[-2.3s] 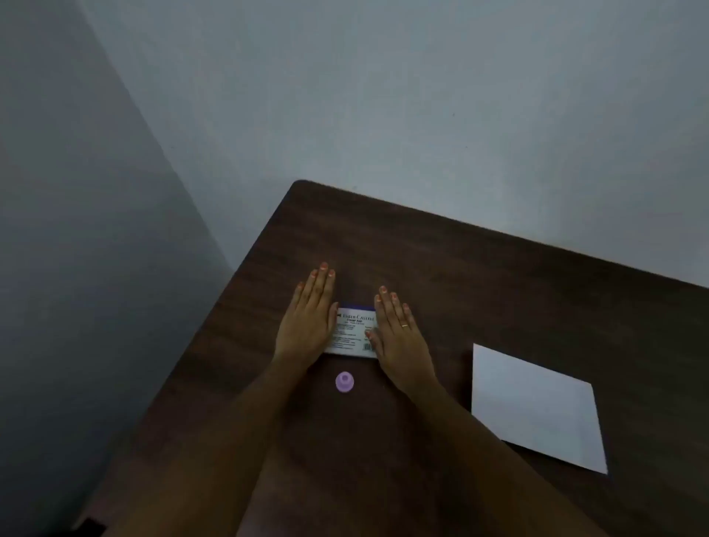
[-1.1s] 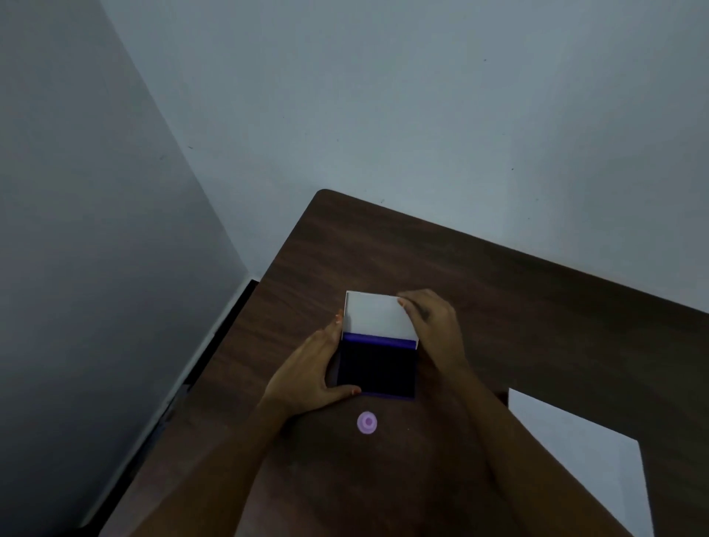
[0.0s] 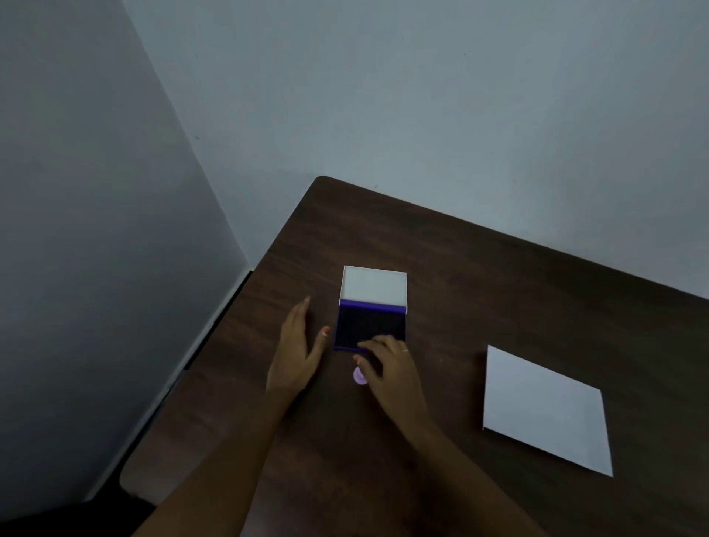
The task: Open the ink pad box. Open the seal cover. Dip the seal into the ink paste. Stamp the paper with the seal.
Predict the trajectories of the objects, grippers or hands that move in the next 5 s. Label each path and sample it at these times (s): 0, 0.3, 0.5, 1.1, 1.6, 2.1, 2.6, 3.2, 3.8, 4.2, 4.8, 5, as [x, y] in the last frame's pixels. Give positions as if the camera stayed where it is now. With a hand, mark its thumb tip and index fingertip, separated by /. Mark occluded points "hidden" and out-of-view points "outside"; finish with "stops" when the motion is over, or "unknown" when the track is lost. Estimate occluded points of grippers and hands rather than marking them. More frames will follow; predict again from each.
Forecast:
small lilac seal stamp: [359, 375] [362, 372] [370, 371] [393, 368] [414, 353] [413, 339] [381, 322] [382, 321] [420, 329] [487, 353] [703, 440] [692, 430]
round seal cover with yellow smiley: hidden hidden hidden [384, 368] [362, 365] [365, 383] stops
left hand: [329, 327]/[308, 294] [332, 357]/[324, 332] [344, 383]/[341, 357] [389, 380]/[387, 357] [367, 372]/[362, 356] [365, 373]/[353, 343] [352, 352]/[330, 318] [348, 347]/[330, 319] [330, 343]/[321, 319] [437, 360]/[437, 322] [592, 449]/[564, 378] [590, 441]/[551, 377]
right hand: [357, 360]/[359, 339] [356, 375]/[363, 353] [361, 373]/[364, 366] [396, 362]/[383, 362] [413, 364]/[406, 348] [412, 340]/[415, 330] [381, 320]/[379, 318] [380, 318]/[379, 318] [424, 331]/[407, 324] [495, 357]/[487, 347] outside/[703, 430] outside/[687, 420]

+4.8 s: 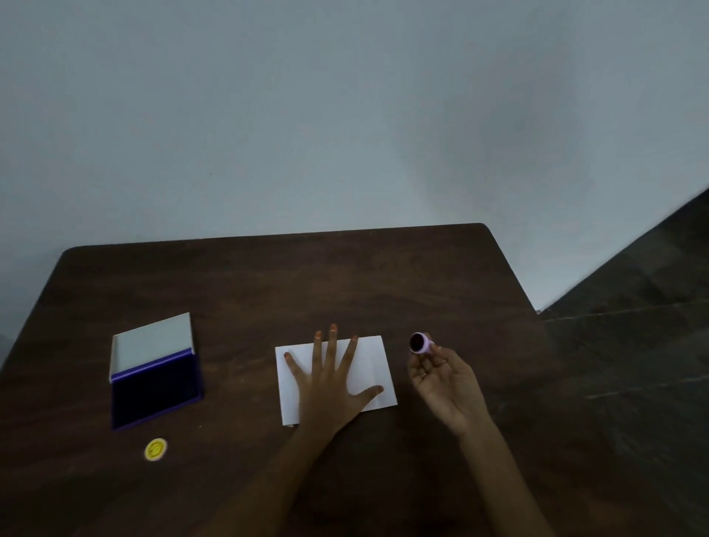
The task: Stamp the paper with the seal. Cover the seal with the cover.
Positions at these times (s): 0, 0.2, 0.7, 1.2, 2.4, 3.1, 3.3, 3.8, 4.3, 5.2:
small lilac seal stamp: [420, 343] [420, 338] [392, 336] [378, 337] [374, 346] [419, 324] [427, 324] [420, 327] [417, 325] [207, 391]
left hand: [380, 388]/[352, 339] [379, 382]/[347, 342] [384, 373]/[352, 342] [386, 372]/[357, 337] [383, 378]/[356, 340] [385, 377]/[356, 337] [385, 374]/[356, 335] [383, 377]/[355, 334] [376, 356]/[351, 336] [163, 440]/[152, 407]
right hand: [429, 347]/[418, 336] [426, 338]/[418, 331] [393, 334]/[394, 328] [375, 333]/[378, 329] [371, 345]/[373, 338] [420, 325]/[416, 324] [426, 323]/[421, 324] [420, 328]/[415, 329] [417, 327]/[411, 327] [200, 398]/[197, 398]

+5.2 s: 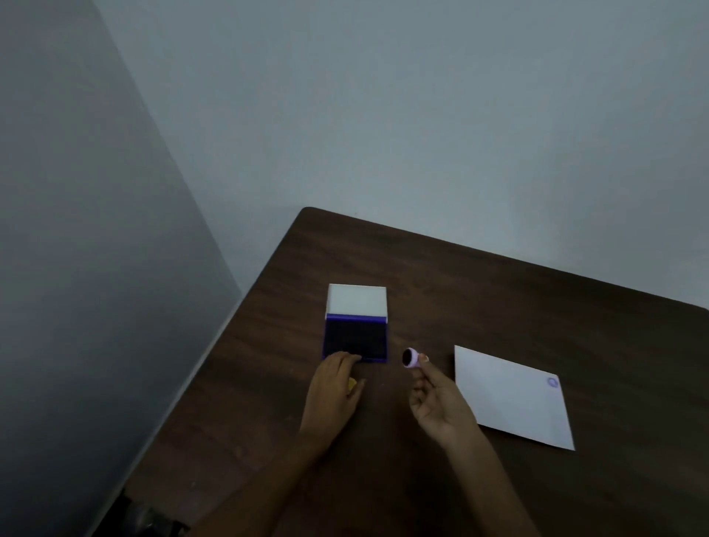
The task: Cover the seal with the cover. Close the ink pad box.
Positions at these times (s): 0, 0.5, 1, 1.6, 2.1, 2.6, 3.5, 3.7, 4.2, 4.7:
small lilac seal stamp: [412, 358] [379, 372] [380, 364] [380, 355] [371, 364] [355, 375] [353, 381] stops
round seal cover with yellow smiley: [351, 385] [348, 383] [362, 373] [368, 358] [362, 369] hidden hidden hidden hidden hidden
left hand: [365, 380]/[361, 350] [353, 383]/[353, 367] [361, 371]/[371, 364] [368, 358]/[374, 349] [339, 348]/[345, 342] [317, 335]/[325, 330] [332, 275]/[325, 269] [329, 273]/[326, 265] [326, 308]/[332, 298] [322, 361]/[332, 341]
right hand: [415, 361]/[407, 359] [380, 376]/[375, 374] [382, 367]/[379, 361] [367, 359]/[377, 349] [366, 362]/[368, 360] [344, 377]/[351, 362] [385, 282]/[392, 278] [393, 281]/[400, 271] [394, 317]/[391, 304] [387, 365]/[380, 346]

